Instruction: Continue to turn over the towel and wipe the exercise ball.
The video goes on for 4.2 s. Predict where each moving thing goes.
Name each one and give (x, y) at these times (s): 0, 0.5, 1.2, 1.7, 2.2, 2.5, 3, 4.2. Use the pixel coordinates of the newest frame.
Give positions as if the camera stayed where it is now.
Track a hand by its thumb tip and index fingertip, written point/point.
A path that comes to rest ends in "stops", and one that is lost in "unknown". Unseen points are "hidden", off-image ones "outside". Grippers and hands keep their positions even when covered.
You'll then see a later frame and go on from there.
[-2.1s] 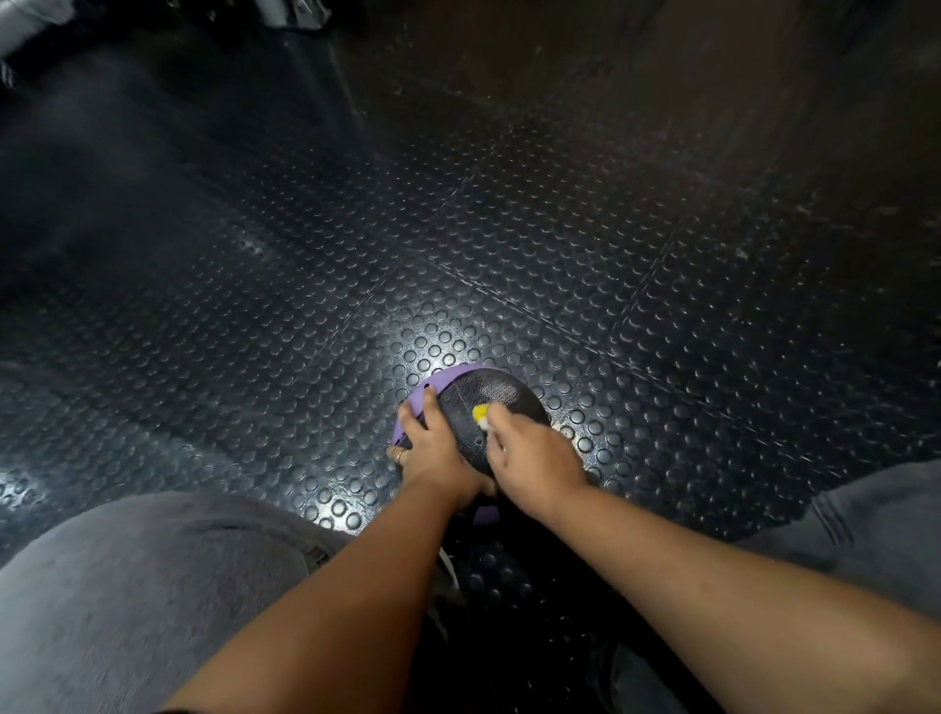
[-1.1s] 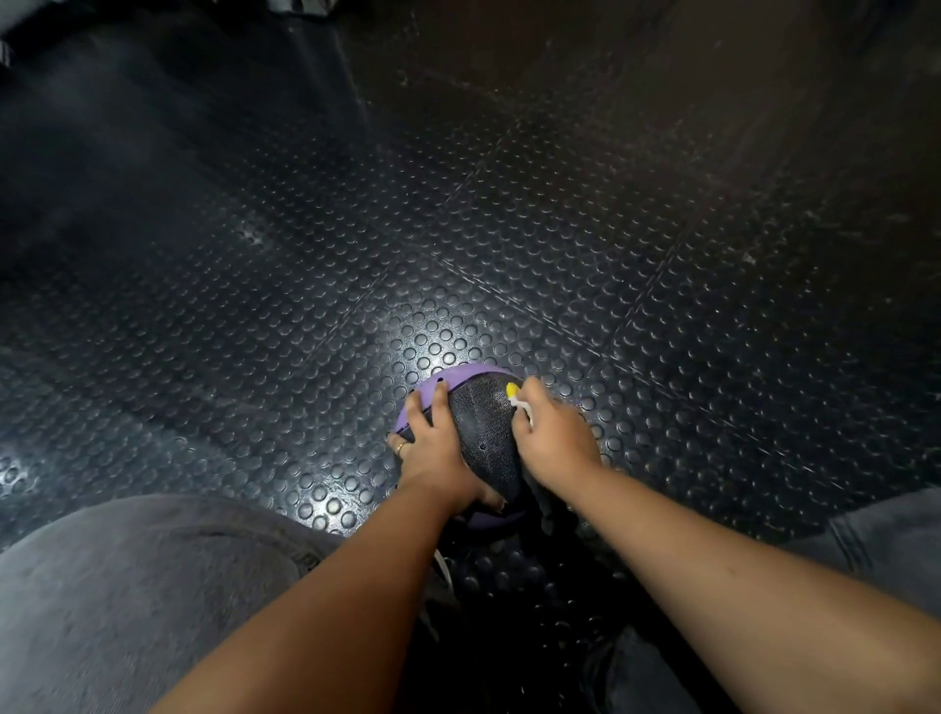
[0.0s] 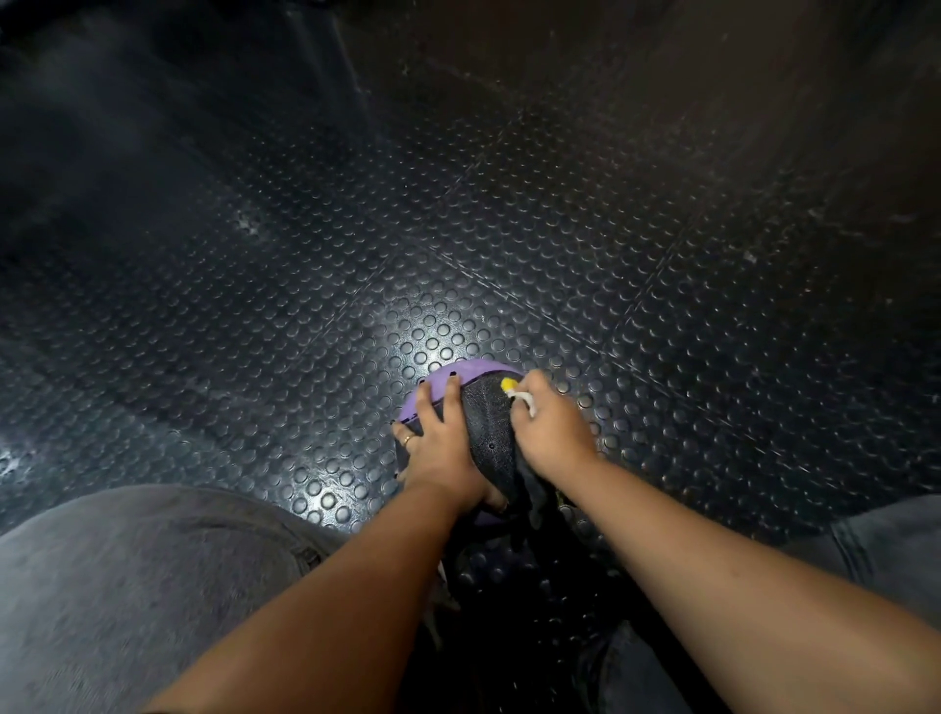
purple and black medicine ball: (475, 439) (478, 439) (487, 439) (469, 425) (468, 423) (463, 417) (460, 417) (479, 427)
white, yellow and black towel: (518, 395) (529, 388) (536, 380) (481, 412) (485, 348) (469, 409) (466, 344) (504, 365)
left hand: (504, 506)/(449, 374) (504, 514)/(458, 377) (502, 518)/(487, 374) (483, 479)/(453, 347) (491, 477)/(450, 349) (475, 460)/(435, 340) (469, 463)/(442, 343) (500, 491)/(468, 355)
right hand: (517, 399)/(519, 395) (535, 387)/(540, 387) (539, 383)/(542, 381) (488, 422)/(494, 414) (493, 340)/(495, 342) (476, 431)/(477, 421) (475, 332)/(477, 340) (510, 363)/(517, 365)

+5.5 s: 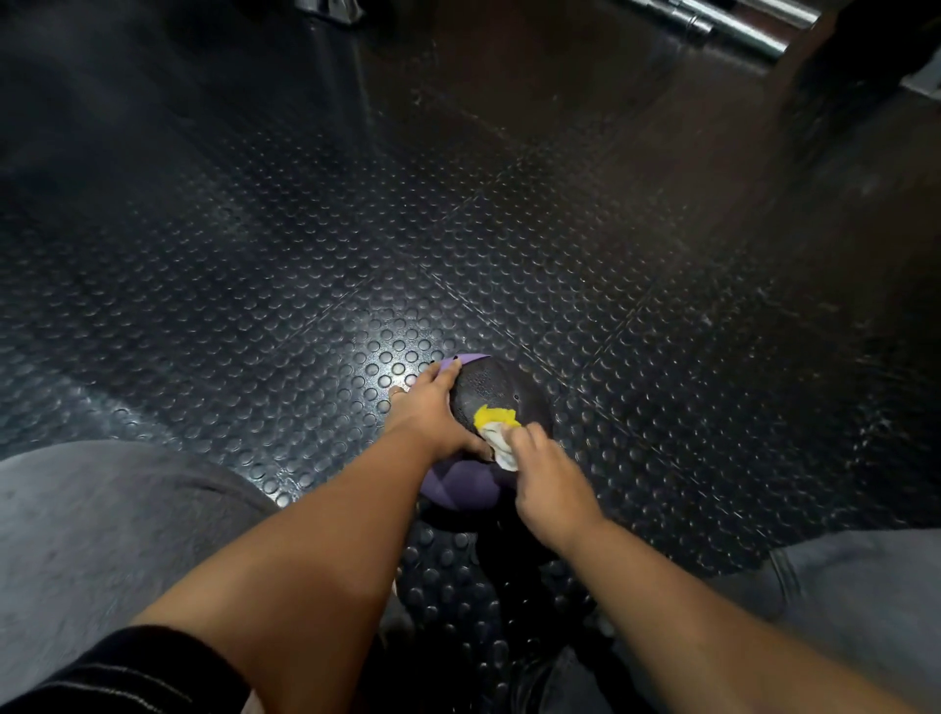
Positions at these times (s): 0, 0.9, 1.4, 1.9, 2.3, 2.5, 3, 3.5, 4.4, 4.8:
purple and black medicine ball: (475, 431) (480, 432) (491, 430) (499, 432) (497, 432) (493, 435) (492, 434) (495, 435) (488, 422) (484, 417)
white, yellow and black towel: (498, 434) (471, 396) (535, 373) (561, 399) (543, 376) (513, 370) (514, 366) (552, 396) (498, 372) (488, 361)
left hand: (495, 452)/(455, 357) (498, 482)/(434, 369) (518, 491)/(456, 366) (513, 501)/(458, 371) (519, 497)/(462, 369) (517, 492)/(459, 369) (515, 501)/(459, 373) (511, 510)/(462, 381) (501, 456)/(437, 367) (503, 454)/(437, 361)
right hand: (526, 467)/(505, 433) (474, 414)/(477, 387) (542, 377)/(547, 379) (556, 392)/(555, 400) (544, 378)/(539, 372) (511, 387)/(512, 372) (521, 365)/(525, 357) (548, 391)/(550, 393) (491, 399)/(494, 387) (493, 375)/(495, 366)

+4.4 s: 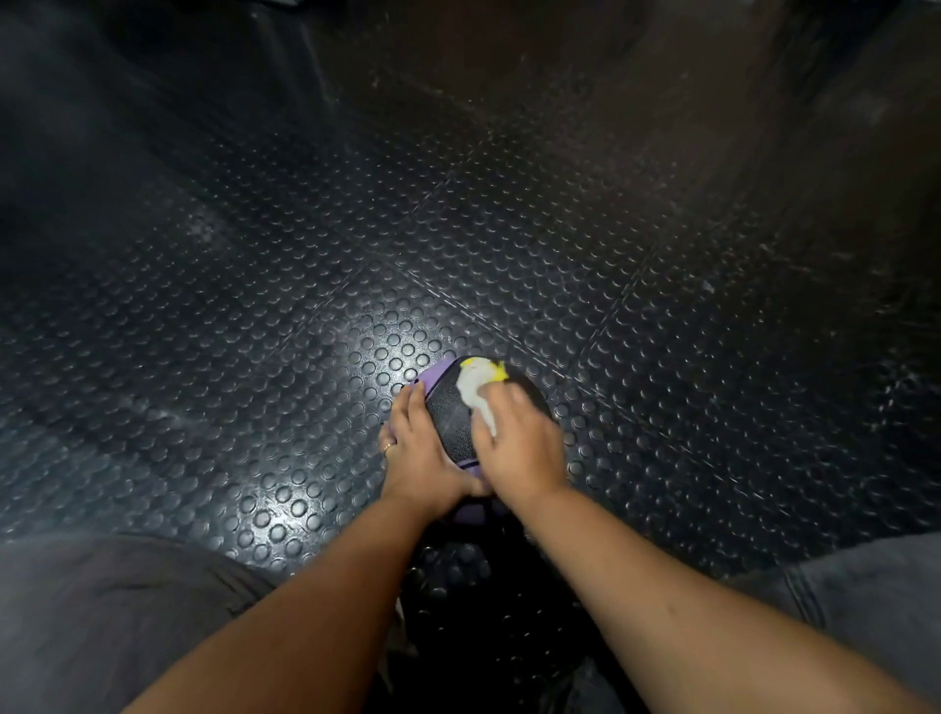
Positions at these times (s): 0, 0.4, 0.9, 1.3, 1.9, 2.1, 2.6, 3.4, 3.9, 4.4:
purple and black medicine ball: (475, 436) (470, 432) (482, 431) (475, 420) (485, 416) (486, 414) (474, 414) (444, 393) stops
white, yellow and black towel: (478, 384) (466, 372) (566, 461) (516, 358) (536, 366) (549, 368) (572, 479) (476, 328) (502, 462) (428, 331)
left hand: (493, 473)/(414, 382) (495, 470)/(414, 375) (509, 490)/(425, 375) (517, 446)/(414, 367) (520, 445)/(416, 366) (524, 443)/(419, 365) (501, 420)/(402, 363) (466, 441)/(397, 344) (446, 450)/(373, 357) (459, 436)/(380, 354)
right hand: (473, 416)/(476, 400) (473, 388)/(475, 376) (564, 418)/(560, 426) (516, 373)/(520, 369) (545, 379)/(547, 378) (556, 379)/(558, 382) (586, 450)/(582, 458) (484, 336)/(488, 325) (512, 420)/(499, 425) (426, 352)/(428, 339)

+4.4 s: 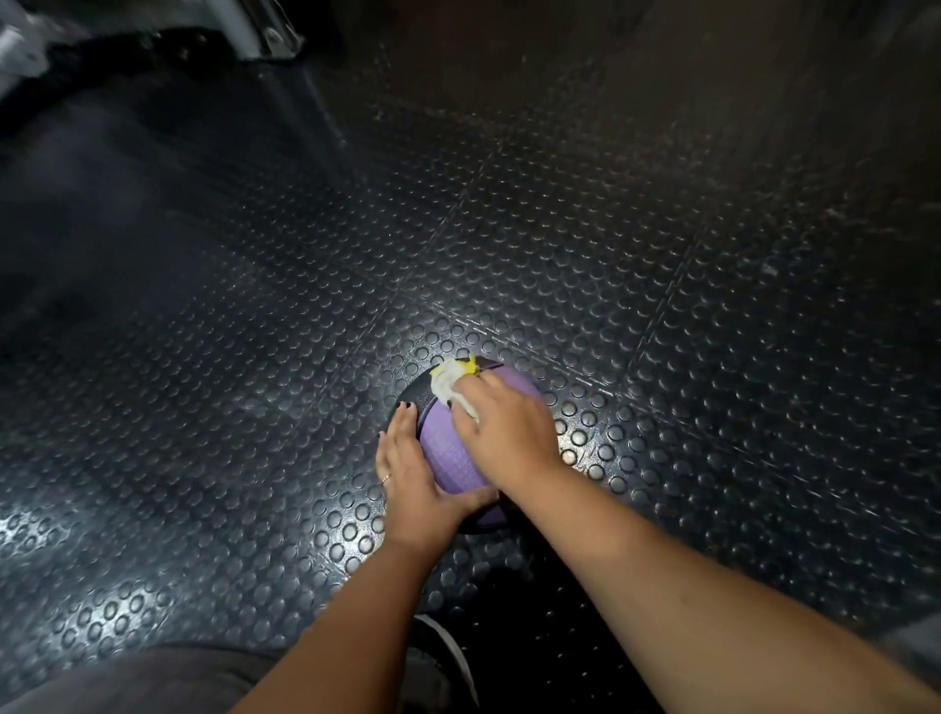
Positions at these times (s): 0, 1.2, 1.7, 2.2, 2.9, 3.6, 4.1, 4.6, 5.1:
purple and black medicine ball: (473, 443) (498, 455) (522, 464) (522, 464) (512, 518) (495, 541) (502, 538) (514, 545) (520, 554)
white, yellow and black towel: (453, 381) (539, 376) (624, 456) (578, 345) (549, 498) (548, 459) (498, 461) (545, 447) (569, 459)
left hand: (501, 490)/(408, 408) (552, 530)/(481, 414) (566, 554)/(528, 438) (546, 531)/(546, 431) (450, 484)/(428, 515) (425, 523)/(410, 528) (439, 512)/(424, 518) (469, 523)/(454, 509) (492, 522)/(474, 504)
right hand: (453, 404)/(454, 389) (548, 384)/(547, 370) (610, 420)/(600, 420) (583, 338)/(572, 335) (557, 533)/(558, 503) (557, 458)/(553, 452) (513, 466)/(505, 447) (553, 444)/(552, 433) (575, 462)/(572, 452)

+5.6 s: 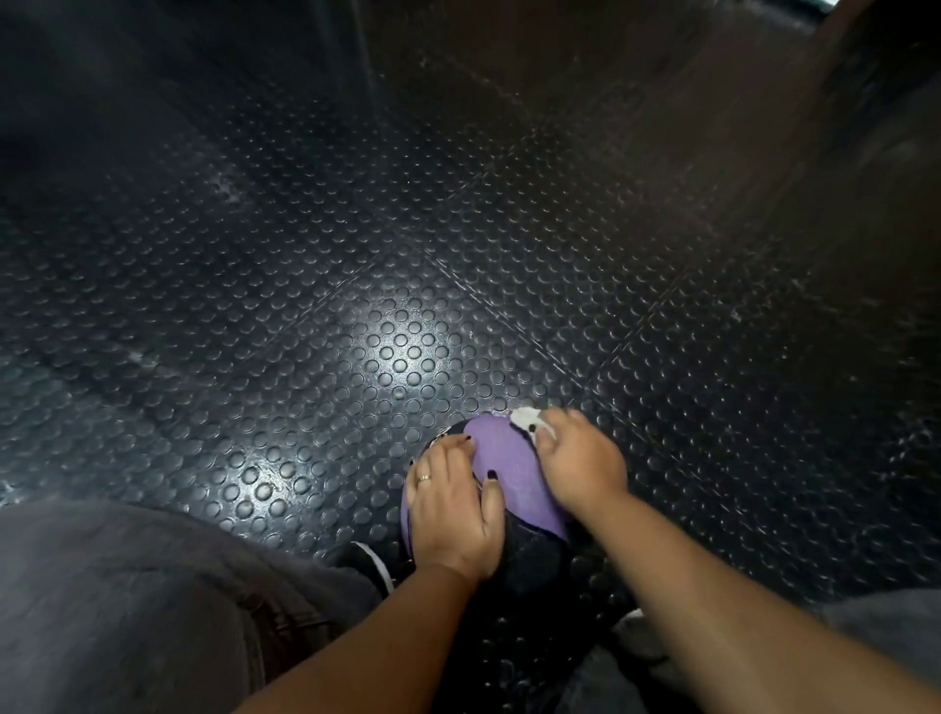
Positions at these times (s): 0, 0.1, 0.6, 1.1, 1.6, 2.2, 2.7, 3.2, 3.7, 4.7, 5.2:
purple and black medicine ball: (488, 498) (492, 502) (496, 503) (496, 498) (492, 501) (497, 502) (489, 478) (485, 480) (469, 472) (441, 443) (449, 436)
white, yellow and black towel: (529, 423) (541, 424) (538, 433) (480, 467) (495, 409) (536, 427) (459, 423) (566, 474) (526, 405) (508, 382) (533, 419)
left hand: (490, 475)/(477, 452) (488, 481)/(476, 454) (468, 489)/(455, 458) (452, 464)/(441, 440) (463, 466)/(450, 454) (447, 460)/(448, 433) (435, 414)/(439, 408) (422, 422)/(433, 408) (390, 430)/(402, 430) (369, 389)/(375, 389) (372, 382)/(378, 393)
right hand: (543, 425)/(541, 415) (548, 422)/(545, 415) (537, 428)/(529, 428) (494, 505)/(481, 482) (501, 405)/(498, 399) (533, 424)/(529, 425) (471, 440)/(463, 425) (543, 443)/(537, 449) (530, 402)/(523, 403) (515, 383)/(509, 387) (540, 412)/(528, 417)

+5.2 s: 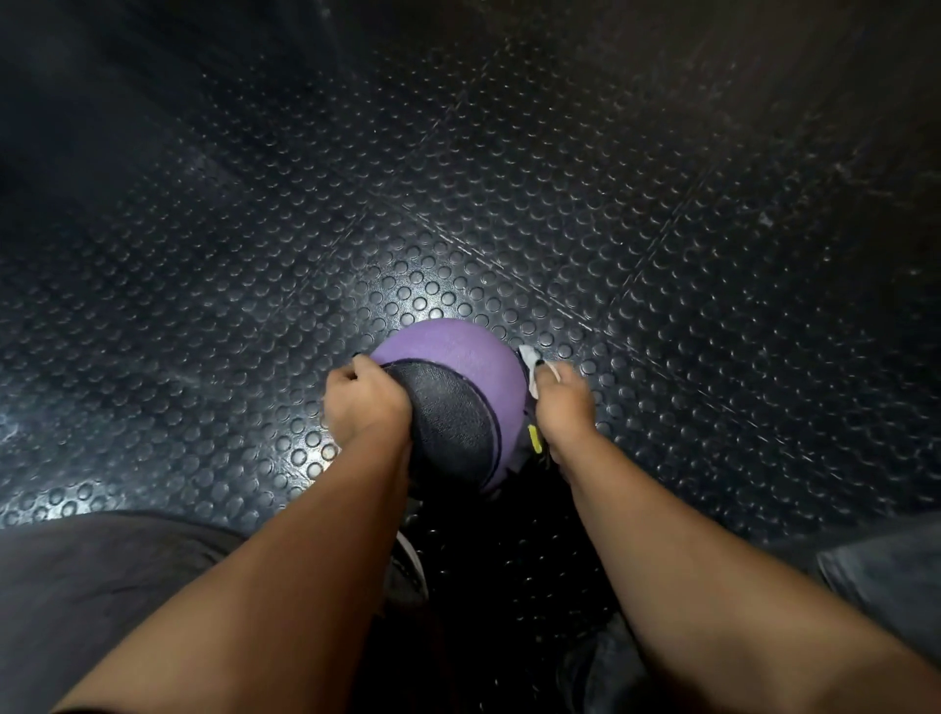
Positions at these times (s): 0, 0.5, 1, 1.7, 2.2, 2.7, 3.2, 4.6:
purple and black medicine ball: (444, 406) (447, 402) (445, 393) (438, 401) (432, 384) (427, 380) (436, 373) (481, 366)
white, yellow and black towel: (534, 375) (414, 370) (480, 324) (518, 450) (442, 322) (516, 381) (512, 419) (442, 333)
left hand: (351, 363)/(363, 372) (347, 357)/(355, 377) (363, 341)/(353, 370) (324, 346)/(322, 368) (395, 329)/(358, 286) (377, 326)/(331, 301) (386, 316)/(357, 279) (491, 390)/(417, 321)
right hand: (540, 367)/(528, 374) (424, 400)/(426, 383) (485, 334)/(489, 325) (528, 406)/(520, 419) (441, 343)/(445, 324) (520, 359)/(513, 359) (530, 381)/(518, 385) (450, 368)/(455, 359)

